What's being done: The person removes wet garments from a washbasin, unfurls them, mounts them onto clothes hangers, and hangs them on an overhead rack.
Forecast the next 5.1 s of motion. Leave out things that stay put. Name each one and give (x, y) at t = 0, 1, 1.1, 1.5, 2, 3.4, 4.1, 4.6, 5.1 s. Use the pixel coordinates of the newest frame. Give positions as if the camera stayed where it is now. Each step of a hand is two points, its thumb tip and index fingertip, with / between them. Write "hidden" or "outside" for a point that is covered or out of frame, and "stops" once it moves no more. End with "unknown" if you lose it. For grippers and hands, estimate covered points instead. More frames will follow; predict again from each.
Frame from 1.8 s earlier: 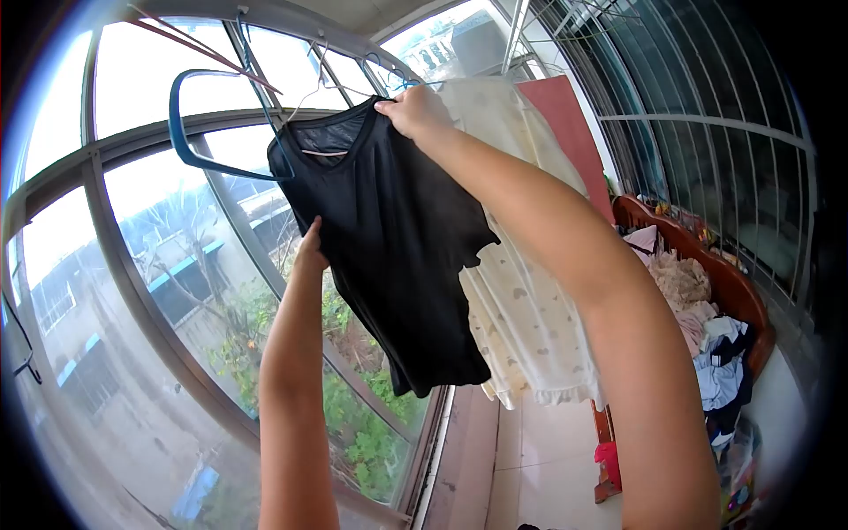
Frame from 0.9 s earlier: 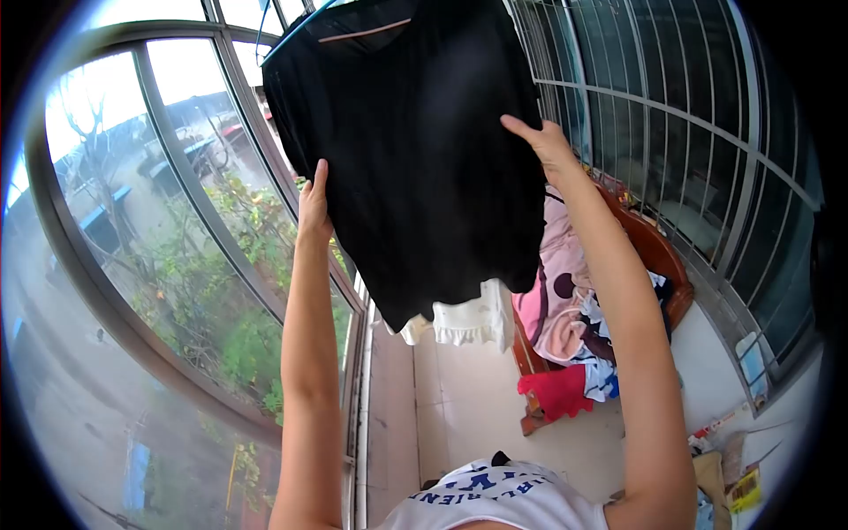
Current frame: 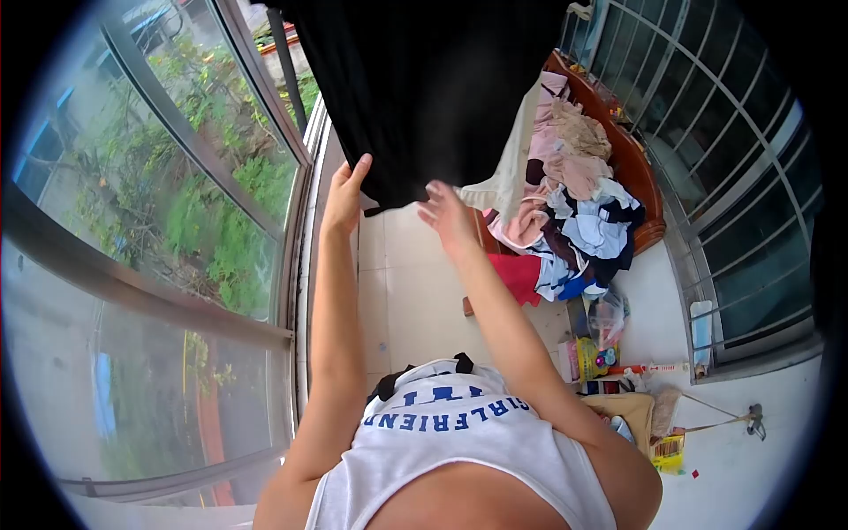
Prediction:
black T-shirt: (424, 79) (388, 114) (387, 113) (400, 168) (426, 214) (455, 119) (413, 106) (409, 43) outside
left hand: (366, 155)/(376, 154) (401, 217)/(400, 223) (402, 221)/(411, 226) (375, 273)/(389, 269) (311, 328)/(338, 297) (273, 345)/(291, 313) (304, 321)/(286, 298) (317, 271)/(320, 245) (261, 89)/(253, 80)
right hand: (446, 183)/(434, 185) (448, 221)/(451, 203) (448, 228)/(453, 209) (489, 269)/(484, 234) (547, 330)/(528, 294) (641, 380)/(627, 345) (626, 330)/(614, 295) (557, 259)/(532, 247) (612, 46)/(615, 43)

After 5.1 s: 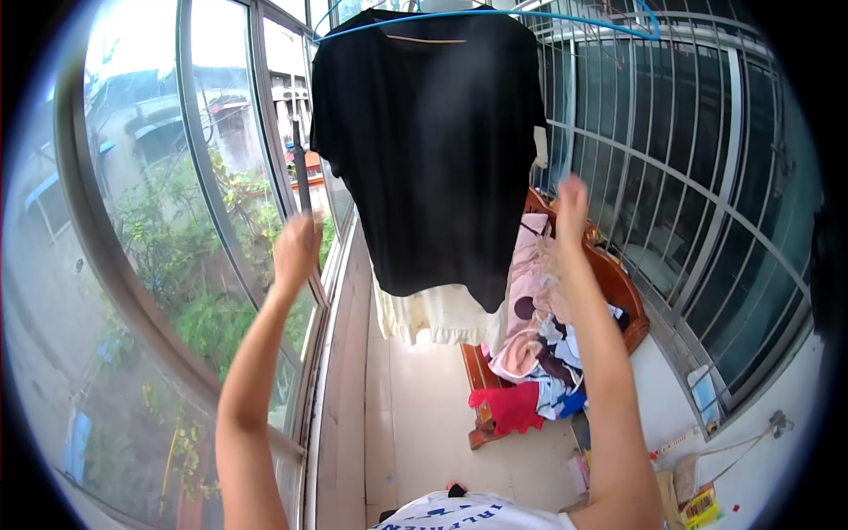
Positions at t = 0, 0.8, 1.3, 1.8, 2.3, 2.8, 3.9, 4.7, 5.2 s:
black T-shirt: (431, 152) (426, 152) (422, 157) (424, 158) (446, 180) (447, 219) (419, 212) stops
left hand: (320, 229)/(314, 220) (313, 34)/(318, 37) (310, 70)/(312, 80) (300, 135)/(302, 139) (329, 185)/(340, 185) (365, 258)/(372, 253) (490, 483)/(488, 483) outside outside
right hand: (562, 186)/(565, 182) (514, 12)/(508, 16) (514, 49)/(509, 52) (537, 110)/(536, 111) (529, 170)/(522, 168) (505, 280)/(506, 266) (521, 511)/(521, 509) outside outside

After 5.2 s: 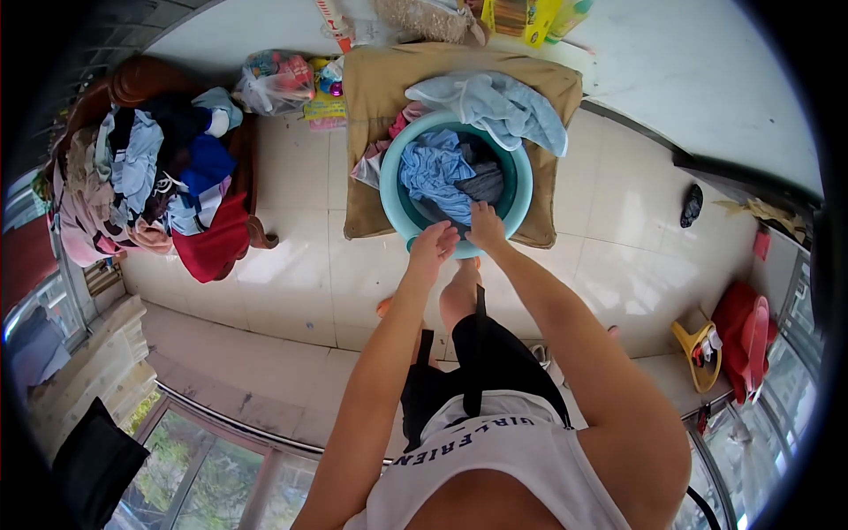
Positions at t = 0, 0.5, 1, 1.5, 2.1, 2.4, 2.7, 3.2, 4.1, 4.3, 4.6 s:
blue striped pants: (435, 170) (440, 176) (453, 208) (459, 190) (428, 195) (486, 167) (484, 182) (494, 215) (329, 299) (219, 373) (189, 418)
left hand: (439, 226)/(446, 224) (437, 226)/(443, 235) (457, 205)/(473, 204) (471, 213)/(488, 206) (459, 180)/(459, 175) (481, 186)/(486, 174) (484, 186)/(493, 183) (465, 217)/(512, 238) (303, 343)/(322, 307) (222, 443)/(217, 416) (201, 473)/(195, 462)
right hand: (469, 233)/(472, 207) (478, 233)/(483, 209) (496, 279)/(502, 229) (494, 282)/(470, 260) (485, 263)/(507, 202) (502, 278)/(491, 256) (514, 261)/(487, 260) (500, 205)/(484, 182) (292, 340)/(271, 319) (188, 419)/(182, 390) (134, 459)/(128, 440)

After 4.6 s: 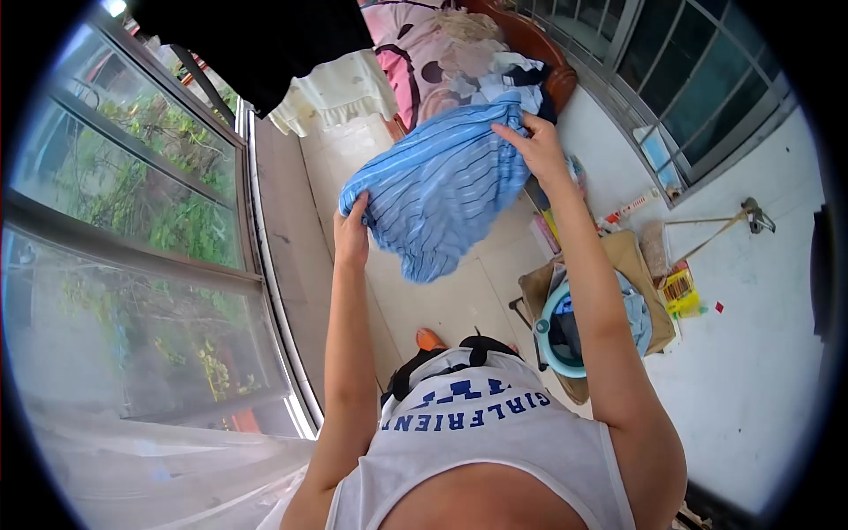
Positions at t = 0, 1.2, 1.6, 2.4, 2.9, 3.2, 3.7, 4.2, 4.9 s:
blue striped pants: (437, 185) (411, 185) (409, 193) (435, 197) (427, 177) (425, 168) (426, 166) (474, 194) (446, 198)
left hand: (361, 194)/(367, 187) (386, 158)/(380, 151) (375, 142)/(384, 145) (392, 145)/(378, 145) (392, 122)/(400, 141) (387, 107)/(403, 129) (402, 139)/(395, 148) (472, 180)/(469, 183) (434, 174)/(433, 160)
right hand: (497, 130)/(497, 127) (402, 132)/(397, 115) (417, 186)/(430, 176) (401, 139)/(402, 148) (451, 109)/(442, 120) (452, 87)/(445, 99) (454, 89)/(460, 84) (429, 172)/(423, 170) (437, 166)/(428, 167)

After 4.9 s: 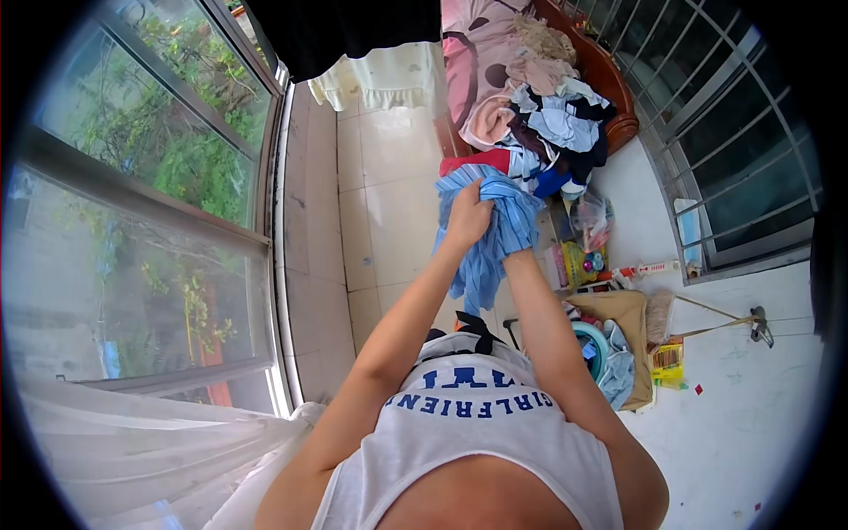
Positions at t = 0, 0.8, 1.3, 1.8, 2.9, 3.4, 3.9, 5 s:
blue striped pants: (493, 228) (512, 202) (489, 236) (479, 204) (475, 223) (461, 228) (477, 244) (457, 230)
left hand: (488, 201)/(490, 185) (519, 226)/(516, 206) (490, 189)/(487, 171) (406, 159)/(405, 160) (422, 206)/(416, 200) (477, 188)/(474, 182) (477, 215)/(479, 189) (441, 180)/(446, 175)
right hand: (493, 192)/(483, 190) (499, 182)/(492, 170) (493, 184)/(485, 170) (686, 234)/(685, 222) (510, 164)/(515, 157) (469, 232)/(476, 228) (455, 202)/(443, 195) (455, 186)/(431, 179)

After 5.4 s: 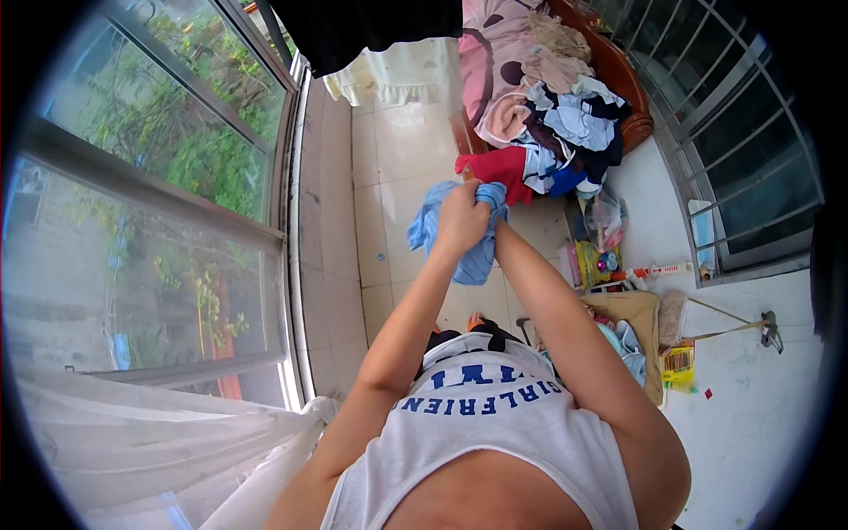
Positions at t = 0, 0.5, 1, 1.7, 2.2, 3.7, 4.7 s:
blue striped pants: (464, 238) (458, 199) (479, 207) (479, 197) (477, 200) (474, 211) (446, 222)
left hand: (481, 199)/(485, 192) (479, 217)/(484, 193) (417, 156)/(422, 162) (459, 179)/(460, 169) (443, 133)/(442, 138) (329, 133)/(341, 136) (428, 135)/(433, 130)
right hand: (469, 167)/(449, 156) (456, 164)/(447, 147) (454, 146)/(454, 121) (433, 146)/(438, 121) (437, 140)/(449, 134) (652, 235)/(643, 228) (445, 166)/(453, 131)

